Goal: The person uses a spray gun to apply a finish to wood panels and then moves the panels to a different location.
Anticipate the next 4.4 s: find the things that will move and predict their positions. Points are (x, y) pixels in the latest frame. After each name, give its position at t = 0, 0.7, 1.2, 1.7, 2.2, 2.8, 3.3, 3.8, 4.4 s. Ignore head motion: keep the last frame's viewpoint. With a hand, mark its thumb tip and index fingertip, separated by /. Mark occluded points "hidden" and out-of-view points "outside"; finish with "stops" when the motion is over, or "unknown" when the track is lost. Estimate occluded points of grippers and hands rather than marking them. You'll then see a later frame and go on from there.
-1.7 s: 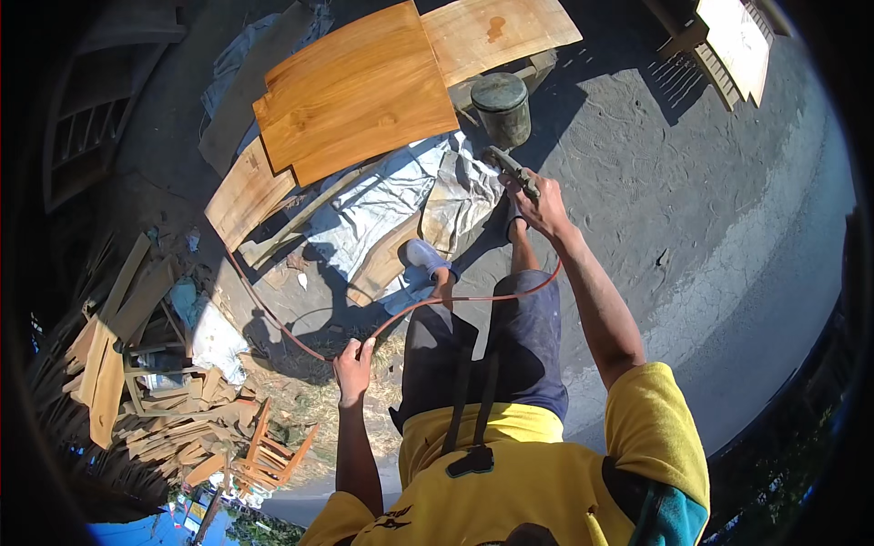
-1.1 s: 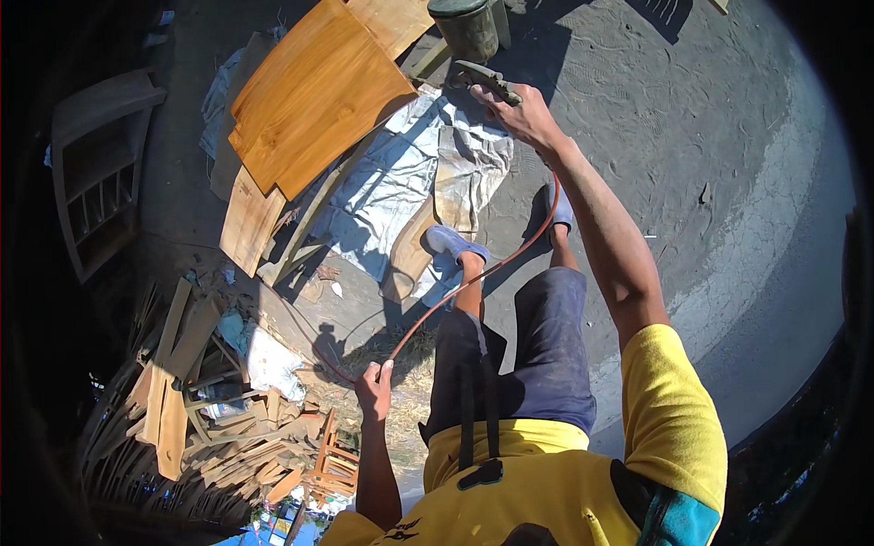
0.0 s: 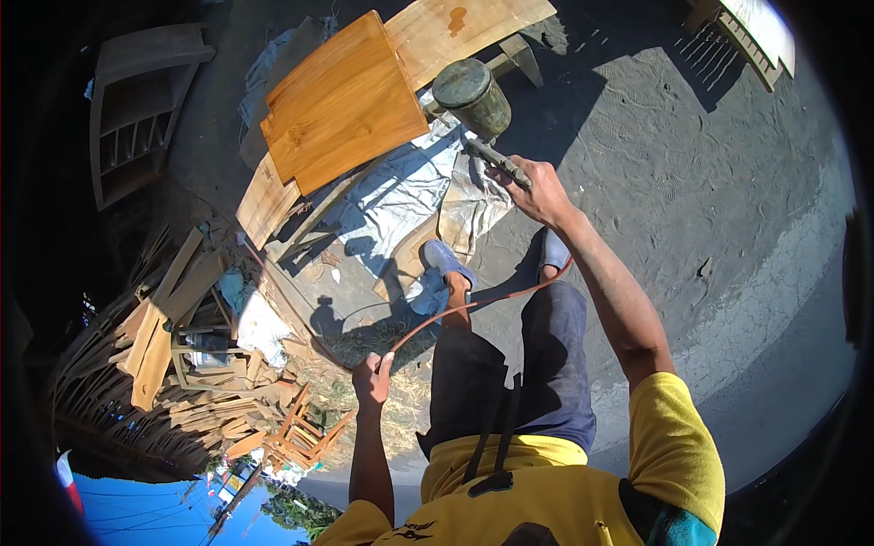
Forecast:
metal spray gun with paint cup: (485, 123) (434, 175) (466, 185) (371, 195) (315, 215) (287, 200) (349, 206) (457, 206) (345, 363)
red air hose: (430, 321) (355, 331) (357, 329) (356, 339) (346, 346) (335, 345) (337, 345) (338, 348) (294, 369)
left hand: (389, 354)/(379, 369) (334, 351)/(328, 357) (340, 356)/(334, 364) (352, 369)/(348, 377) (354, 378)/(353, 386) (354, 378)/(354, 386) (343, 376)/(343, 384) (332, 370)/(332, 377) (289, 366)/(292, 370)
right hand: (502, 179)/(503, 165) (433, 236)/(437, 214) (445, 231)/(450, 215) (381, 240)/(379, 226) (331, 248)/(333, 244) (305, 233)/(308, 225) (356, 251)/(355, 240) (438, 259)/(443, 237) (344, 383)/(348, 377)

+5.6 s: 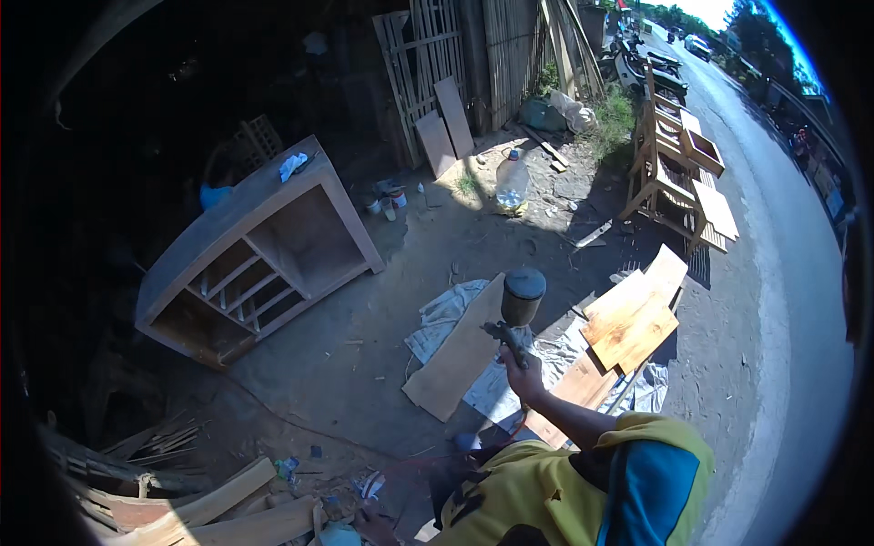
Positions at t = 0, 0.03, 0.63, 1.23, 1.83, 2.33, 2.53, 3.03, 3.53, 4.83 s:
metal spray gun with paint cup: (516, 315) (515, 307) (604, 292) (636, 322) (634, 264) (632, 254) (613, 263) (605, 247) (637, 254) (667, 273)
red air hose: (410, 460) (409, 450) (456, 284) (545, 244) (576, 221) (596, 205) (587, 207) (590, 200) (607, 210) (644, 235)
left hand: (370, 505)/(373, 511) (361, 491)/(364, 498) (398, 281)/(396, 287) (485, 231)/(486, 233) (530, 186)/(529, 188) (555, 185)/(571, 194) (557, 184)/(573, 194) (566, 191)/(579, 199) (566, 189)/(578, 198) (618, 182)/(626, 192)
right hand: (505, 350)/(504, 358) (503, 343)/(502, 350) (572, 298)/(569, 302) (616, 305)/(608, 310) (622, 248)/(615, 253) (628, 237)/(624, 241) (614, 248)/(609, 251) (606, 234)/(604, 236) (632, 240)/(629, 244) (668, 265)/(658, 267)

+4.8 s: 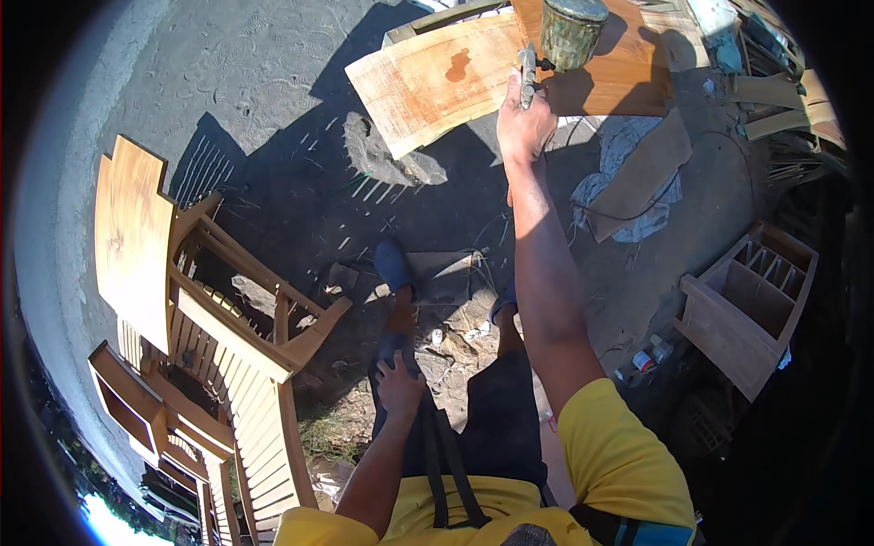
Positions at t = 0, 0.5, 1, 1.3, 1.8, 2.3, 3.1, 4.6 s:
metal spray gun with paint cup: (560, 55) (567, 156) (580, 170) (608, 149) (691, 144) (626, 125) (723, 139) (701, 151)
red air hose: (509, 198) hidden hidden hidden (621, 261) (625, 266) (654, 240) (662, 267)
left hand: (420, 377)/(396, 351) (401, 375)/(379, 349) (403, 371)/(383, 344) (413, 361)/(392, 334) (440, 367)/(413, 347) (446, 364)/(417, 345) (450, 358)/(420, 339) (452, 357)/(422, 337)
right hand: (515, 75)/(528, 95) (520, 176)/(524, 189) (536, 191)/(536, 205) (570, 172)/(566, 183) (661, 151)/(656, 166) (612, 164)/(604, 160) (703, 140)/(692, 151) (685, 165)/(673, 176)

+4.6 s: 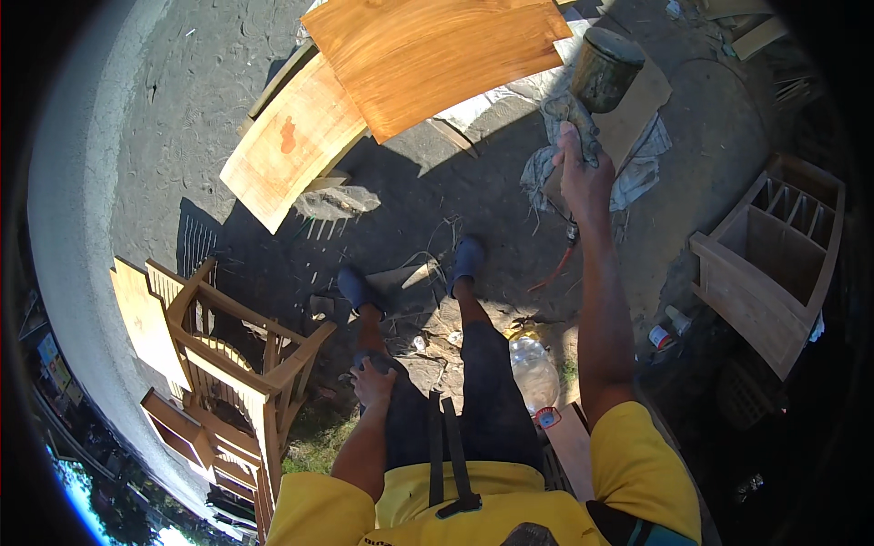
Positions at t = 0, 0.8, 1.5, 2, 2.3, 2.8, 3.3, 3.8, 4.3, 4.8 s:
metal spray gun with paint cup: (593, 96) (520, 79) (482, 66) (624, 36) (584, 31) (419, 69) (494, 20) (608, 4) (471, 14) (388, 36)
red air hose: (554, 274) (539, 260) (495, 258) (575, 220) (562, 214) (494, 240) (511, 212) (564, 182) (506, 201) (453, 204)
left hand: (392, 373)/(364, 357) (435, 378)/(391, 348) (410, 352)/(375, 328) (431, 351)/(395, 331) (435, 351)/(398, 332) (431, 348)/(394, 332) stops
right hand: (565, 128)/(560, 146) (503, 134)/(508, 136) (456, 124)/(465, 126) (590, 58)/(591, 73) (558, 66)/(559, 74) (420, 130)/(423, 129) (470, 66)/(476, 71) (573, 23)/(582, 43) (453, 65)/(459, 69) (379, 90)/(387, 92)

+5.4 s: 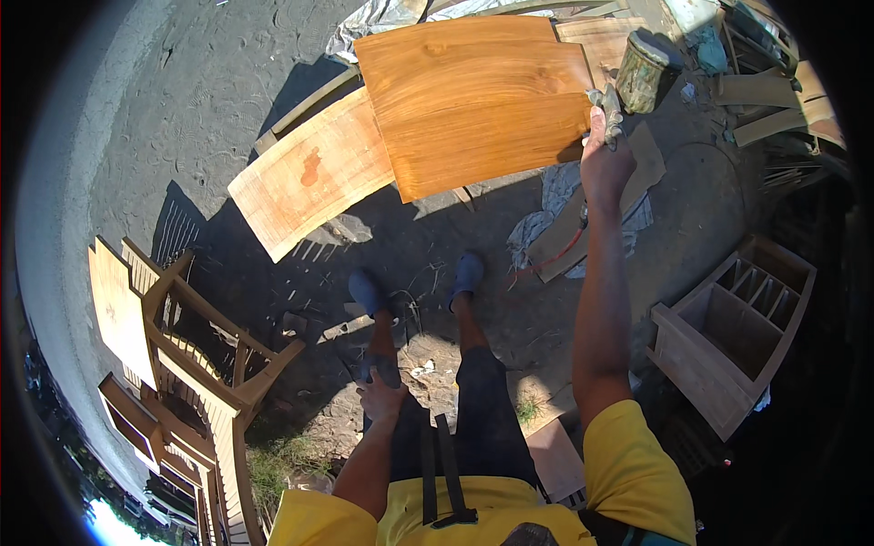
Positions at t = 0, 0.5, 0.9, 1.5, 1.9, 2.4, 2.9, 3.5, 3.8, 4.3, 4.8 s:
metal spray gun with paint cup: (631, 98) (495, 87) (444, 65) (403, 47) (566, 34) (616, 66) (602, 98) (631, 105) (528, 102) (444, 127) (350, 51)
red air hose: (544, 263) (494, 280) (460, 259) (443, 237) (508, 219) (548, 227) (563, 261) (566, 258) (527, 277) (464, 308) (387, 246)
right hand: (590, 115)/(592, 121) (471, 137)/(471, 139) (413, 117)/(425, 132) (383, 92)/(400, 111) (530, 54)/(526, 81) (583, 78)/(579, 93) (575, 126)/(567, 135) (599, 128)/(592, 135) (504, 147)/(499, 148) (414, 188)/(423, 187) (320, 106)/(348, 119)

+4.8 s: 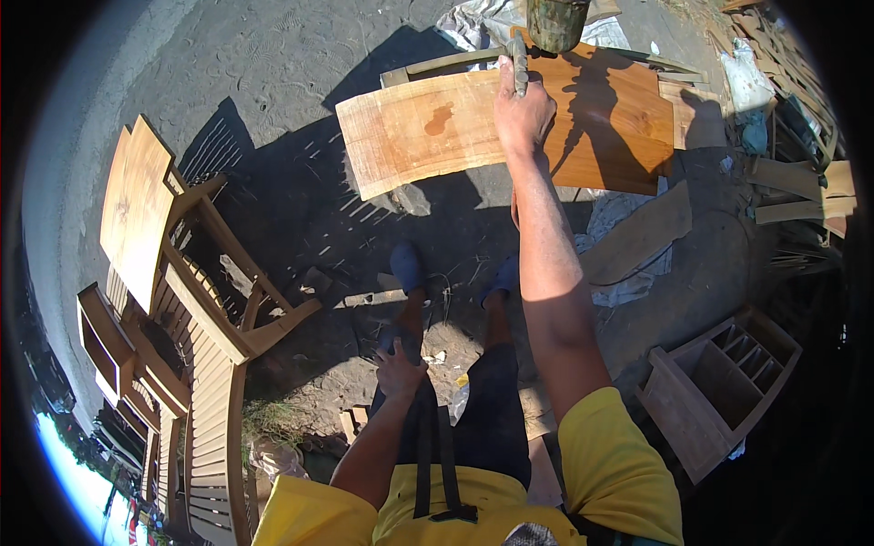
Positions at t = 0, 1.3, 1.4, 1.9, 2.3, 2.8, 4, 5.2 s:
metal spray gun with paint cup: (548, 38) (554, 206) (556, 218) (695, 286) (719, 389) (706, 451) (623, 400) (815, 319)
red air hose: (513, 216) hidden hidden (596, 358) (621, 407) (655, 420) (621, 370) (740, 348)
left hand: (424, 365)/(395, 340) (416, 360)/(392, 334) (416, 359)/(392, 334) (429, 363)/(403, 345) (461, 355)/(445, 342) (500, 258)/(496, 242) (587, 355)/(577, 342) (550, 344)/(538, 335)
right hand: (503, 68)/(513, 91) (514, 238)/(521, 243) (514, 254)/(520, 258) (663, 294)/(655, 286) (704, 380)/(694, 370) (697, 431)/(696, 423) (628, 385)/(623, 384) (795, 326)/(794, 321)

